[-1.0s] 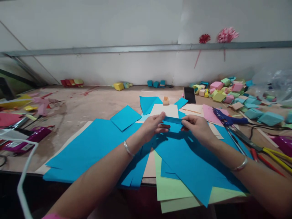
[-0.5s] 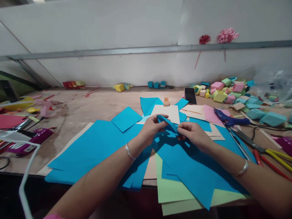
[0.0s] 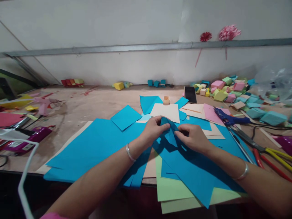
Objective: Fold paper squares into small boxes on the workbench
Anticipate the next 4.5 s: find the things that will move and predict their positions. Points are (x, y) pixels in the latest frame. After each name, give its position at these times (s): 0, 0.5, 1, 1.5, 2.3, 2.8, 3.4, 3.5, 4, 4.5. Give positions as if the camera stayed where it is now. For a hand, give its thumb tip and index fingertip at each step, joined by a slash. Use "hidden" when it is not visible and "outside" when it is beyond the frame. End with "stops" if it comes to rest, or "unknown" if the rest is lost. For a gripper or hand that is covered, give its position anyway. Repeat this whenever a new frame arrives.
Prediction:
small creased blue paper square: (170, 131) (173, 126) (174, 127) (173, 129) (174, 131) (177, 133) (177, 132) (177, 132) (178, 135) (178, 136)
left hand: (173, 126)/(172, 122) (173, 125)/(170, 131) (178, 128)/(176, 132) (177, 130)/(176, 126) (174, 135)/(174, 130) (174, 132)/(172, 129) (172, 133)/(174, 131) (174, 132)/(175, 131) (178, 131)/(176, 129) (178, 128)/(176, 128)
right hand: (177, 131)/(183, 138) (179, 127)/(185, 133) (178, 131)/(185, 134) (179, 131)/(178, 131) (178, 131)/(177, 128) (181, 127)/(181, 130) (179, 132)/(177, 131) (179, 132)/(177, 132) (181, 130)/(178, 129) (183, 129)/(181, 130)

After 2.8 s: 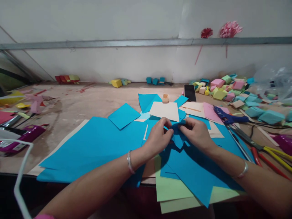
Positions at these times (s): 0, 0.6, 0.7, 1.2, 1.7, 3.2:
left hand: (174, 131)/(172, 128) (172, 132)/(174, 130) (173, 131)/(174, 130) (178, 130)/(176, 128) (178, 127)/(176, 127) (174, 133)/(179, 133)
right hand: (180, 126)/(180, 129) (178, 131)/(176, 130) (178, 131)/(177, 131) (181, 129)/(178, 128) (182, 128)/(181, 129) (180, 131)/(175, 118)

